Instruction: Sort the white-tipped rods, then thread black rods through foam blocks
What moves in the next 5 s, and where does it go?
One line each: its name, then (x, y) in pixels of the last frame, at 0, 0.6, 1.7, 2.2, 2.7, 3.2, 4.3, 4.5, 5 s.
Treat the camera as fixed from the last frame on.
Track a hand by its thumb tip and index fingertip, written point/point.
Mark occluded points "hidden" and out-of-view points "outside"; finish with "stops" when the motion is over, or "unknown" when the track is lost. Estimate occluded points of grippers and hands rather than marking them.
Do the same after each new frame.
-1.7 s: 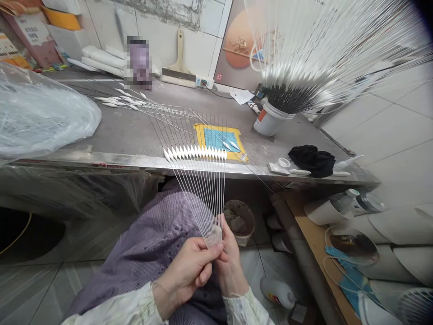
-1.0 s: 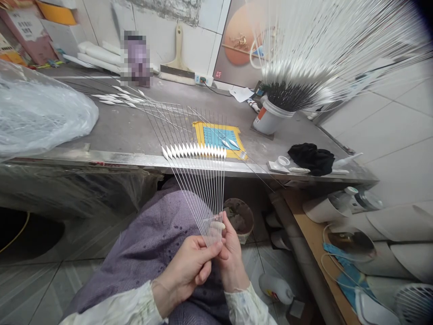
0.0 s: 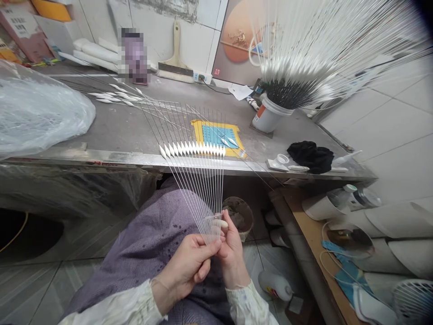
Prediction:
thin stick tool with cream handle: (219, 223) (220, 222) (233, 211) (232, 210) (244, 212) hidden (233, 216) (271, 194) (305, 150)
left hand: (224, 237)/(224, 254) (224, 237)/(224, 252) (223, 236)/(224, 256) (222, 236)/(223, 257) (223, 237)/(223, 257) (223, 237)/(223, 255) (223, 237)/(223, 253) (221, 236)/(221, 251) (206, 240)/(202, 260)
right hand: (224, 209)/(221, 215) (228, 209)/(224, 215) (244, 206)/(242, 208) (242, 206)/(239, 208) (261, 206)/(259, 207) unknown

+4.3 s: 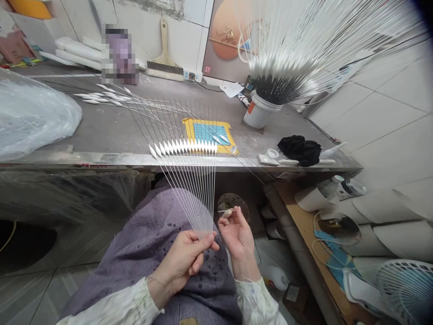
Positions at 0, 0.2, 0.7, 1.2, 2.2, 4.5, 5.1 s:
small bunch of white-tipped rods: (185, 147) (185, 147) (184, 142) (147, 165) (112, 223) (260, 177) hidden
thin stick tool with cream handle: (227, 212) (262, 188) (292, 144) hidden hidden hidden hidden
left hand: (215, 232)/(217, 248) (214, 232)/(215, 246) (200, 237)/(197, 256) (47, 310)/outside outside (250, 191)/(237, 151) (353, 87)/(326, 119)
right hand: (238, 207)/(237, 209) (284, 185)/(280, 186) (297, 142)/(295, 143) (201, 165)/(211, 137) (174, 198)/(169, 199) (235, 193)/(229, 203) unknown

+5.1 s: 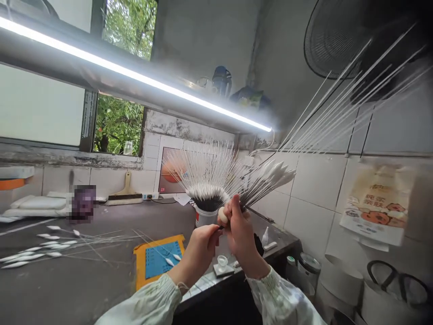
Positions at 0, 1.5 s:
small bunch of white-tipped rods: (276, 174) (225, 182)
left hand: (220, 228)/(220, 245) (213, 207)/(199, 199)
right hand: (236, 195)/(231, 214) (214, 204)/(216, 208)

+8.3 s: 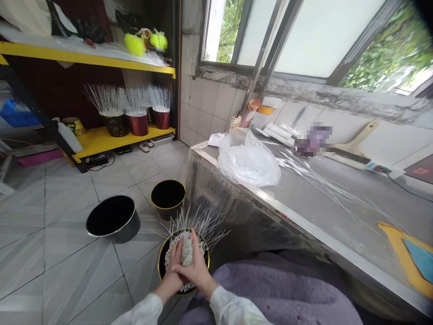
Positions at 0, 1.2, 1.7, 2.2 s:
large bundle of white and black rods: (187, 248) (187, 258) (192, 255) (185, 249)
left hand: (194, 270)/(183, 240) (179, 284)/(188, 246) (216, 216)/(216, 226) (195, 222)/(201, 230)
right hand: (174, 269)/(189, 233) (182, 258)/(180, 254) (183, 262)/(183, 254) (182, 252)/(184, 241)

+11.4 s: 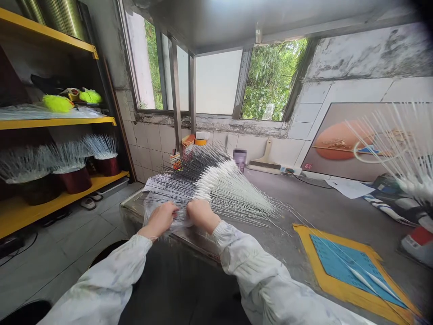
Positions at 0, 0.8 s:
left hand: (175, 214)/(181, 213) (191, 205)/(189, 202)

